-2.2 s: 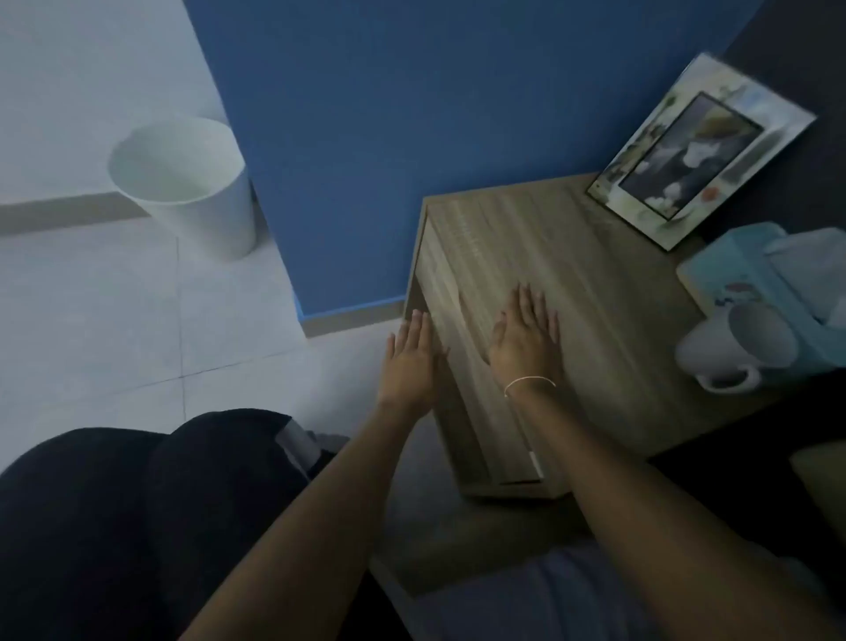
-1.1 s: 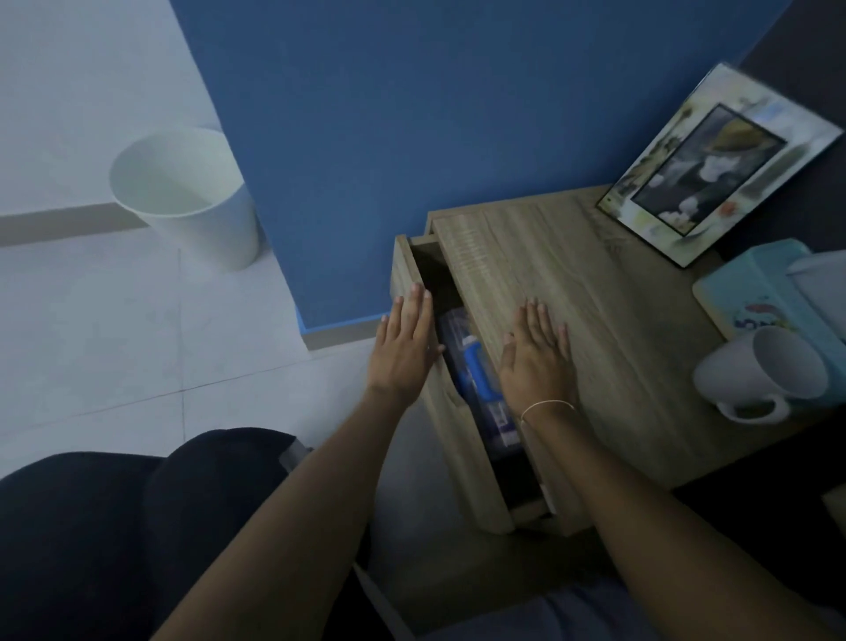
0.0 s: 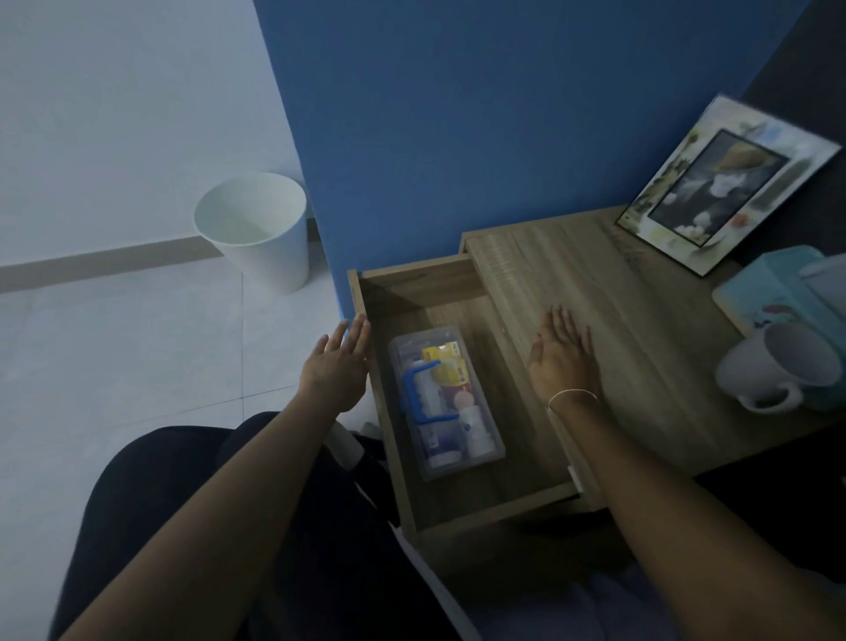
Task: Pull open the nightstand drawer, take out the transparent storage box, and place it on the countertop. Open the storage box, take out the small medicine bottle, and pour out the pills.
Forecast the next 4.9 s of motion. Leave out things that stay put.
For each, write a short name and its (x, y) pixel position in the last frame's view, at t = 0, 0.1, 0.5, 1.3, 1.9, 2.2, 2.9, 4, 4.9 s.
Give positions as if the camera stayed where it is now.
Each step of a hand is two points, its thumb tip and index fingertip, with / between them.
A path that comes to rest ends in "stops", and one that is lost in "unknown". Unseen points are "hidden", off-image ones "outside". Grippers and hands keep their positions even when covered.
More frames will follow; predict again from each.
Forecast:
clear storage box with blue handle: (446, 400) (446, 400) (446, 400) (441, 369) (528, 288) (555, 292) (575, 258) (579, 247) (581, 245)
left hand: (367, 358)/(366, 317) (369, 358)/(366, 316) (437, 335)/(424, 299) (452, 302)/(430, 310) (490, 223)/(476, 231) (508, 234)/(494, 228) (543, 253)/(543, 218) (533, 248)/(529, 266) (537, 259)/(523, 224)
right hand: (540, 340)/(550, 310) (540, 339)/(550, 310) (426, 400)/(457, 359) (407, 422)/(458, 338) (528, 349)/(538, 239) (559, 341)/(563, 248) (614, 270)/(628, 248) (595, 288)/(648, 248) (596, 287)/(670, 246)

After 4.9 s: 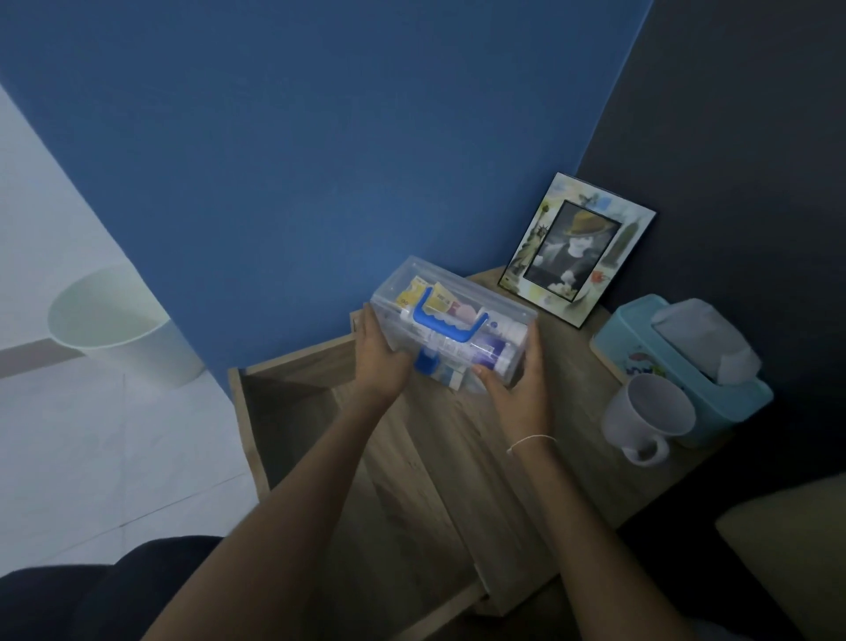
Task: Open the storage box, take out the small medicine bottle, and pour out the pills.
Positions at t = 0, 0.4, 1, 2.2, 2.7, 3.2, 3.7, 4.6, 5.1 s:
small clear pill jar: hidden hidden hidden hidden hidden hidden (455, 353) (505, 484) (519, 487)
round pink jar cap: (463, 313) (463, 313) (463, 313) (463, 313) (462, 323) (461, 335) (459, 348) (509, 473) (523, 474)
left hand: (412, 345)/(396, 309) (424, 307)/(412, 244) (417, 318)/(391, 285) (465, 341)/(464, 307) (465, 313)/(475, 305) (472, 314)/(471, 306) (470, 359)/(465, 335) (526, 496)/(513, 462) (520, 502)/(544, 450)
right hand: (474, 364)/(533, 317) (523, 306)/(552, 286) (536, 281)/(591, 248) (485, 441)/(496, 416) (484, 440)/(496, 414) (483, 441)/(496, 414) (485, 442)/(496, 410) (521, 444)/(494, 477) (536, 449)/(510, 481)

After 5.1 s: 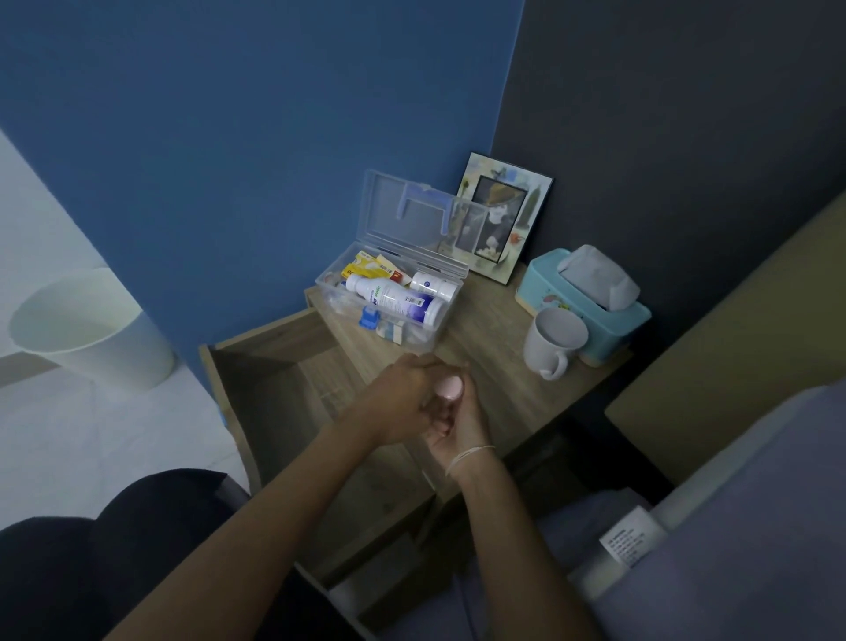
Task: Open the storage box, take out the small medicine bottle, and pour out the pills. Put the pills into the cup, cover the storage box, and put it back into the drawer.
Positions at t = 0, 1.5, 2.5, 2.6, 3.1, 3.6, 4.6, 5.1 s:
small clear pill jar: (447, 397) (438, 415) (445, 421) stops
round pink jar cap: (449, 387) (411, 396) (423, 404) stops
white mug: (554, 341) (554, 341) (554, 341) (554, 341) (553, 340) (555, 341) (485, 372) (481, 376)
left hand: (443, 402)/(461, 362) (416, 400)/(417, 379) (404, 425)/(426, 396) (408, 426)/(428, 395) (397, 388)/(397, 352) (394, 389)/(392, 357) stops
right hand: (458, 366)/(438, 391) (427, 420)/(434, 405) (434, 425)/(444, 408) (431, 425)/(442, 408) (511, 354)/(546, 338) (547, 351)/(543, 367) (471, 389)/(474, 395) (476, 392)/(495, 399)

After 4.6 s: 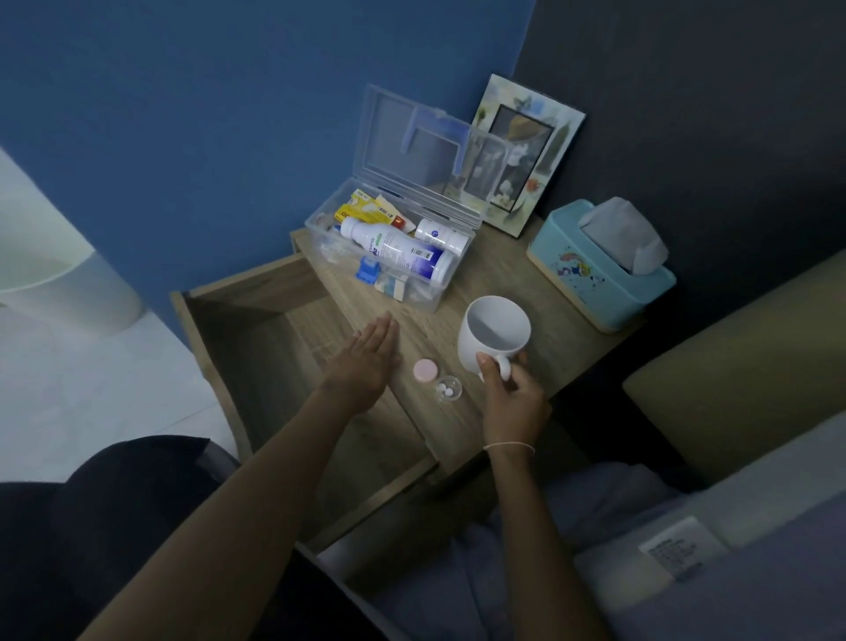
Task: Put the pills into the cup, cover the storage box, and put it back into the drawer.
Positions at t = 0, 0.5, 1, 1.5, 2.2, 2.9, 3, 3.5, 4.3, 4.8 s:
left hand: (397, 352)/(392, 318) (397, 354)/(393, 319) (357, 284)/(352, 235) (340, 283)/(348, 231) (334, 278)/(335, 217) (354, 281)/(354, 269) (350, 278)/(358, 266) (364, 253)/(357, 257) (366, 249)/(344, 245) (377, 285)/(348, 242)
right hand: (483, 358)/(484, 363) (491, 363)/(510, 370) (475, 188)/(514, 145) (474, 160)/(472, 146) (412, 278)/(398, 229) (391, 263)/(395, 208) (392, 262)/(395, 208) (396, 268)/(394, 208) (396, 271)/(392, 208) (414, 235)/(419, 209)

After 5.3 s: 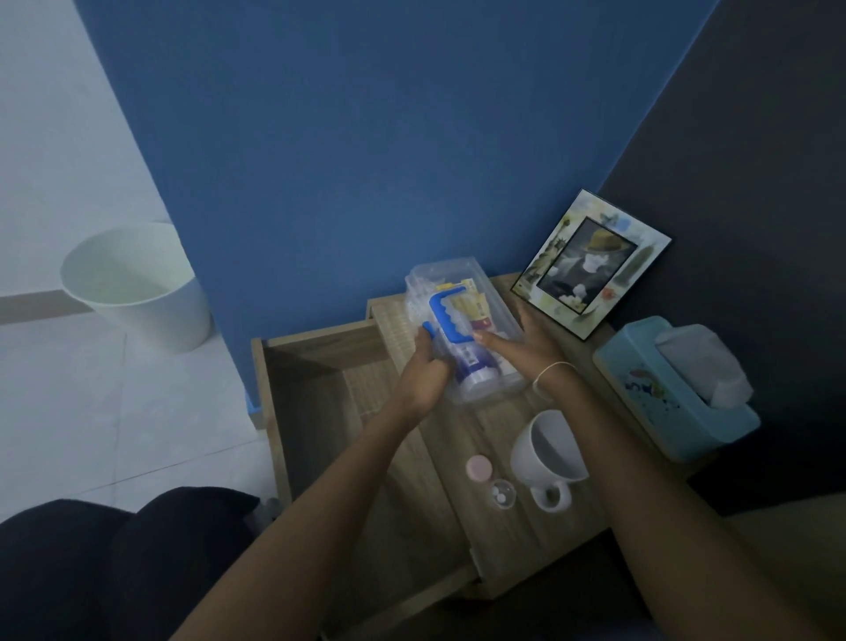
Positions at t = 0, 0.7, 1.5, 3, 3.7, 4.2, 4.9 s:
wooden nightstand drawer: (360, 476) (360, 476) (360, 476) (360, 476) (360, 476) (359, 469) (381, 466)
clear storage box with blue handle: (467, 330) (469, 321) (379, 348) (352, 438) (344, 427) stops
left hand: (455, 360)/(434, 317) (424, 282)/(404, 259) (369, 306)/(350, 292) (338, 409)/(328, 378) (351, 407)/(343, 369) (300, 381)/(268, 355) (324, 370)/(307, 352)
right hand: (469, 332)/(512, 303) (445, 362)/(523, 333) (383, 414)/(479, 377) (342, 516)/(400, 463) (363, 464)/(386, 430) (419, 361)/(426, 337) (422, 363)/(426, 337)

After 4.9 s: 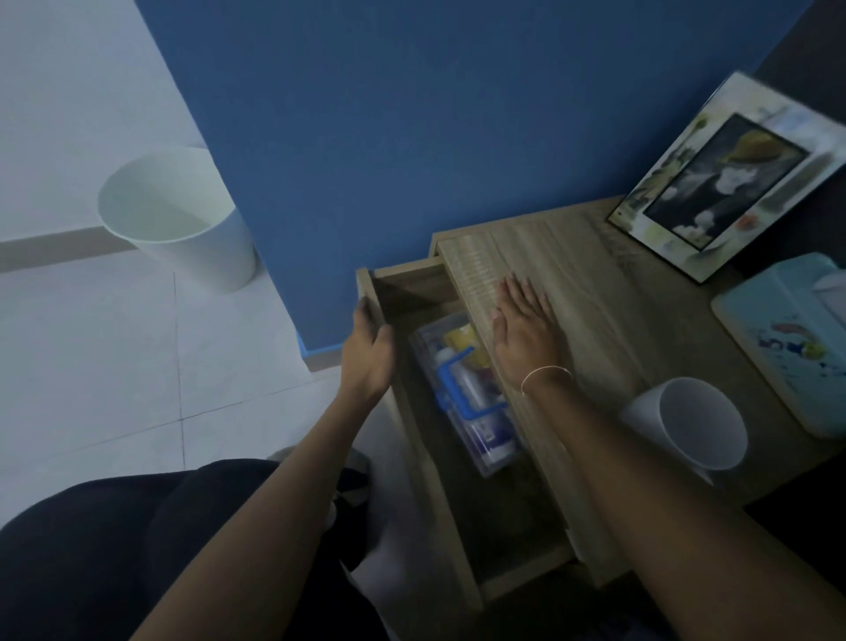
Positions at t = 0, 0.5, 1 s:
wooden nightstand drawer: (456, 430) (490, 405) (489, 413)
left hand: (388, 319)/(366, 297) (440, 347)/(449, 307) (443, 357)/(447, 312)

